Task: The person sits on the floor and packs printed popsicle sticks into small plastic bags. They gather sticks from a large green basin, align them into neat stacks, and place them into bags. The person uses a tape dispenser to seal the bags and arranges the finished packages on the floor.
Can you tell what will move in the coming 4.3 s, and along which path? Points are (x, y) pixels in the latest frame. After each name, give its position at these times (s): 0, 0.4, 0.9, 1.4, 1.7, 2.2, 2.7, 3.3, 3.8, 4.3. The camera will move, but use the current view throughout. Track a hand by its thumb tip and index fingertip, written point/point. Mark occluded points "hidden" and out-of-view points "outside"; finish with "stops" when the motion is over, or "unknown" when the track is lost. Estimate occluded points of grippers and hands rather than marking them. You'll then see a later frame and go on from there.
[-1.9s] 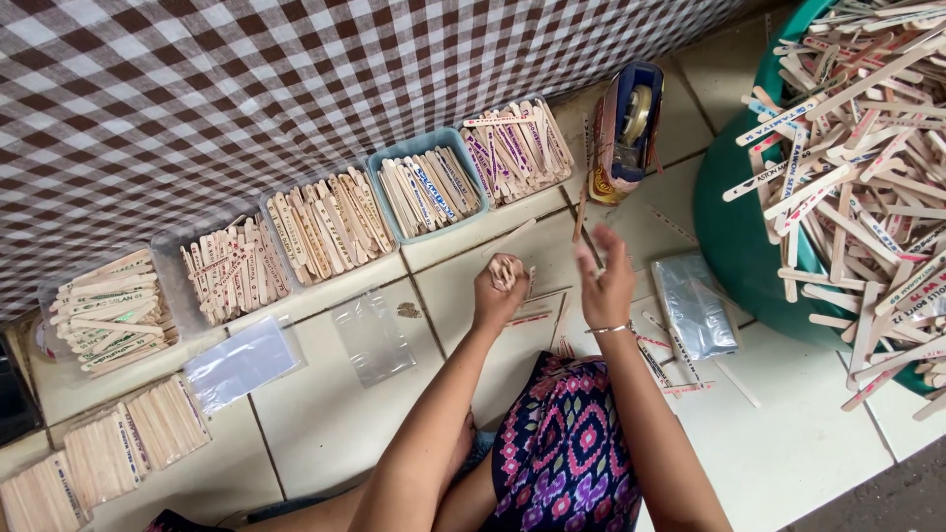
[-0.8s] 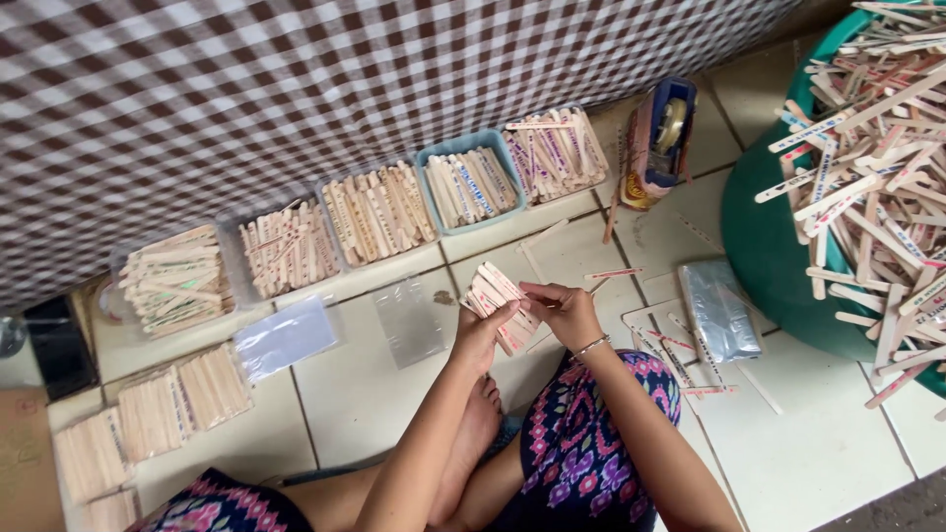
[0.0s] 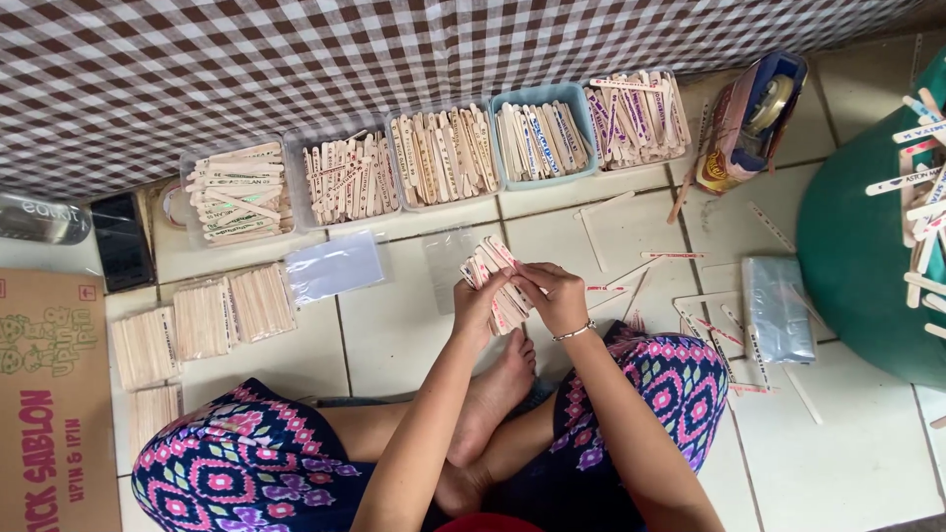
bundle of printed popsicle sticks: (498, 282) (498, 283) (502, 279) (503, 281) (504, 282) (502, 280) (507, 279) (509, 273) (513, 264) (518, 259)
right hand: (516, 276)/(514, 267) (523, 276)/(523, 264) (523, 272)/(528, 265) (515, 280)/(529, 267) (517, 280)/(528, 270) (514, 279)/(525, 264) (519, 278)/(531, 262) (517, 278)/(535, 256) (516, 271)/(542, 251) (524, 268)/(549, 249)

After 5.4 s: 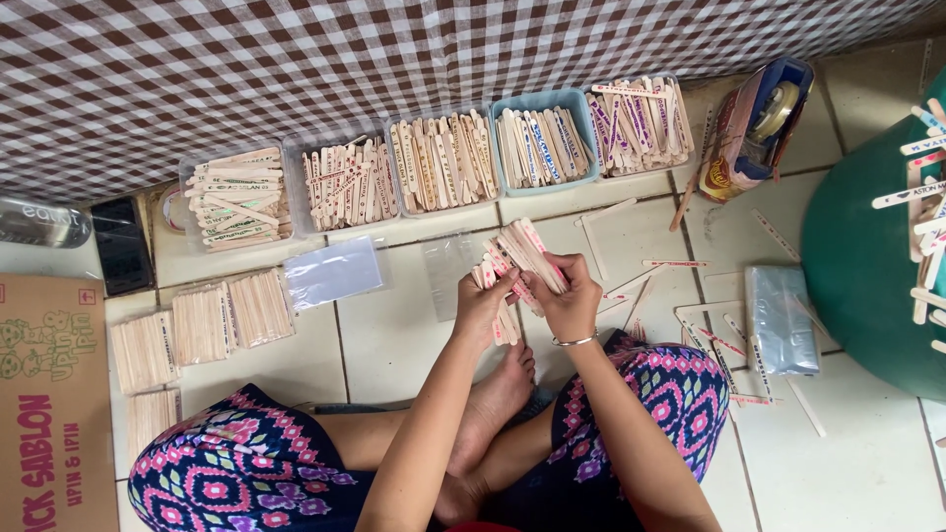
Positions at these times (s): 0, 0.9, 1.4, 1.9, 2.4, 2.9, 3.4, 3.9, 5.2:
bundle of printed popsicle sticks: (517, 269) (518, 267) (514, 270) (515, 270) (515, 267) (531, 252) stops
left hand: (523, 271)/(512, 270) (514, 275)/(505, 262) (515, 276)/(506, 269) (515, 274)/(504, 266) (489, 245)/(499, 262) (527, 257)/(513, 248) (520, 264)/(522, 262) (516, 267)/(516, 267) (514, 264)/(510, 265)
right hand: (526, 277)/(549, 260) (522, 277)/(548, 254) (516, 287)/(537, 262) (516, 283)/(542, 261) (506, 292)/(538, 257) (525, 275)/(548, 252) (523, 272)/(546, 251) (518, 280)/(544, 253) (519, 270)/(552, 246)

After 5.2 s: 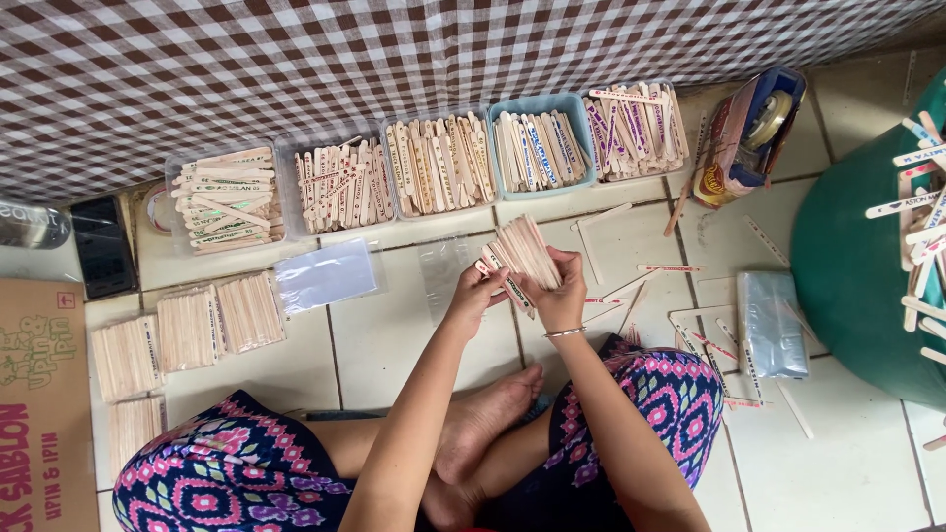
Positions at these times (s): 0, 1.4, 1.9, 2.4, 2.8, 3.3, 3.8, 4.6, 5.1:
bundle of printed popsicle sticks: (522, 257) (521, 256) (522, 259) (517, 263) (502, 280) (462, 297) (461, 306) stops
left hand: (511, 269)/(507, 269) (512, 270)/(511, 269) (512, 271)/(509, 276) (515, 273)/(505, 273) (490, 279)/(481, 278) (446, 276)/(446, 276) (466, 330)/(464, 281) stops
right hand: (516, 275)/(549, 251) (516, 280)/(548, 253) (518, 279)/(550, 250) (515, 296)/(543, 252) (504, 312)/(519, 271) (469, 322)/(470, 283) (471, 331)/(465, 285) (549, 278)/(547, 273) (537, 274)/(533, 268)

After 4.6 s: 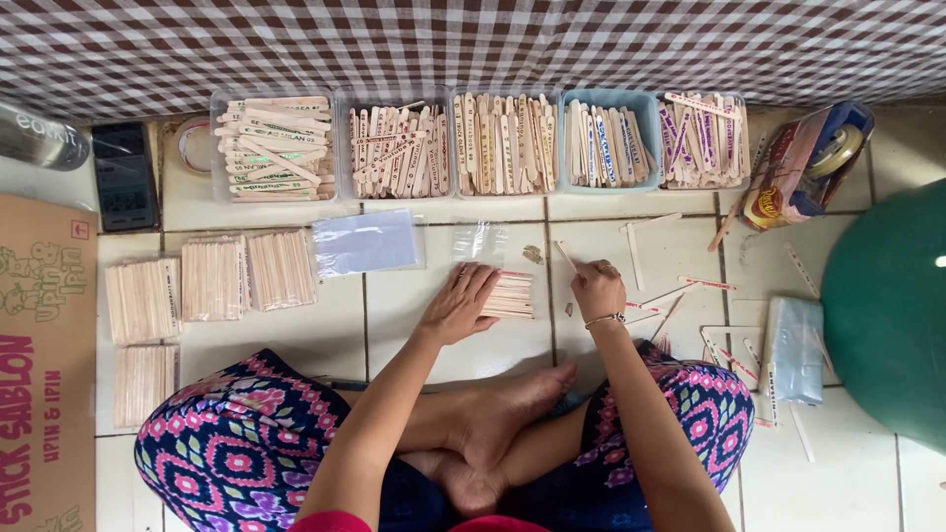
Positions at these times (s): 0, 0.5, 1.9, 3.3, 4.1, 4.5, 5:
bundle of printed popsicle sticks: (501, 294) (502, 297) (506, 281) (503, 281) (533, 275) (531, 271) (502, 298)
small clear plastic bag: (480, 247) (480, 247) (480, 247) (480, 247) (448, 258) (452, 251) (454, 252)
left hand: (497, 321)/(498, 273) (498, 321)/(499, 275) (491, 314)/(500, 258) (498, 312)/(499, 249) (468, 296)/(458, 300) (471, 283)/(474, 278) (460, 271)/(464, 270)
right hand: (580, 277)/(578, 272) (569, 271)/(567, 265) (628, 261)/(637, 254) (516, 309)/(511, 264) (533, 308)/(549, 254) (533, 305)/(546, 255) (510, 331)/(506, 281)

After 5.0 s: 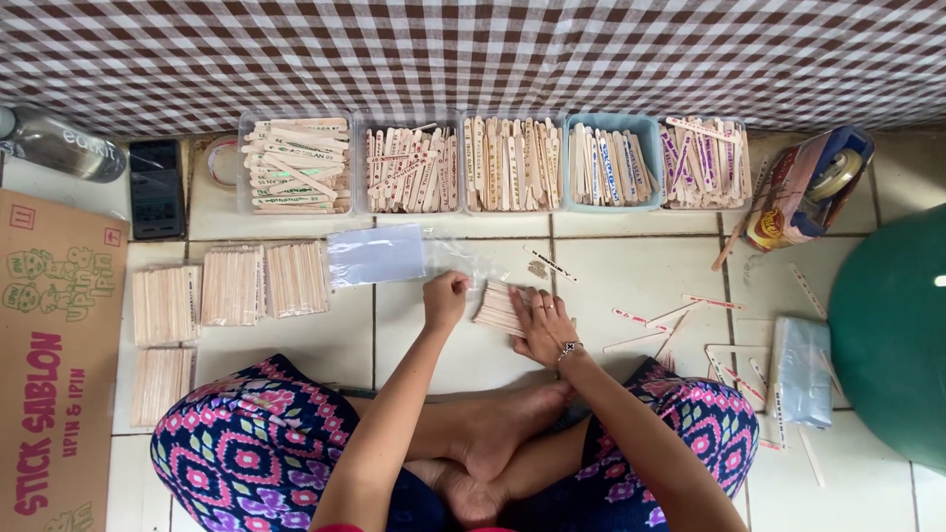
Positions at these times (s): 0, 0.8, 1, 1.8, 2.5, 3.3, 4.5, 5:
bundle of printed popsicle sticks: (506, 309) (543, 286) (522, 340) (513, 307) (500, 306) (474, 310) (477, 275) (476, 270)
small clear plastic bag: (461, 265) (464, 261) (466, 265) (467, 272) (436, 306) (468, 310) (480, 274) (480, 269)
left hand: (466, 282)/(470, 281) (469, 284)/(471, 282) (489, 298)/(488, 296) (477, 311)/(487, 300) (486, 330)/(487, 303) (512, 334)/(510, 291) (502, 301)/(500, 259) (502, 295)/(498, 255)
right hand: (513, 341)/(510, 292) (545, 326)/(555, 274) (537, 375)/(528, 321) (517, 338)/(524, 290) (512, 338)/(509, 290) (511, 302)/(523, 289) (607, 175)/(611, 169) (611, 179)/(622, 173)

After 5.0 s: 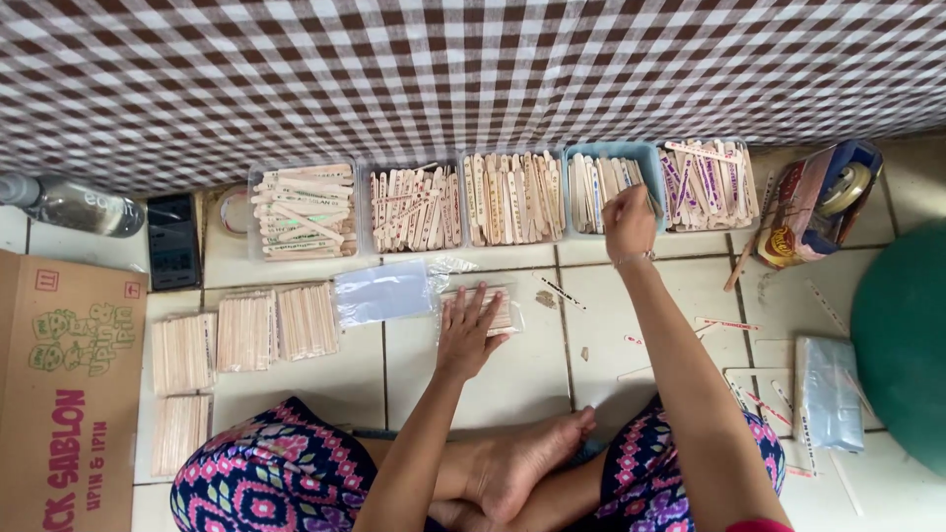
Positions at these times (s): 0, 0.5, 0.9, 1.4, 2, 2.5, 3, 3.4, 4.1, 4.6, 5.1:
bundle of printed popsicle sticks: (479, 312) (465, 329) (462, 330) (463, 336) (466, 335) (471, 339) (476, 341) (471, 344) (473, 333) (471, 334) (472, 322)
small clear plastic bag: (482, 312) (468, 327) (465, 327) (464, 336) (467, 332) (472, 336) (477, 340) (472, 340) (476, 332) (476, 332) (473, 316)
blue-printed popsicle stick: hidden (535, 291) (535, 296) (526, 285) (558, 299) (541, 322) (530, 320) (521, 318) hidden hidden hidden
left hand: (507, 336)/(500, 295) (491, 351)/(486, 312) (489, 352)/(485, 312) (501, 360)/(489, 314) (505, 361)/(479, 309) (510, 367)/(481, 311) (508, 374)/(486, 314) (506, 373)/(493, 318) (501, 366)/(485, 312) (503, 365)/(484, 310) (487, 350)/(481, 333)
right hand: (610, 212)/(620, 206) (561, 317)/(557, 311) (546, 338)/(542, 337) (544, 305)/(544, 299) (575, 309)/(569, 300) (548, 333)/(540, 322) (524, 325)/(521, 321) (541, 321)/(545, 310) (509, 322)/(511, 318) (515, 325)/(516, 322) (513, 338)/(517, 329)

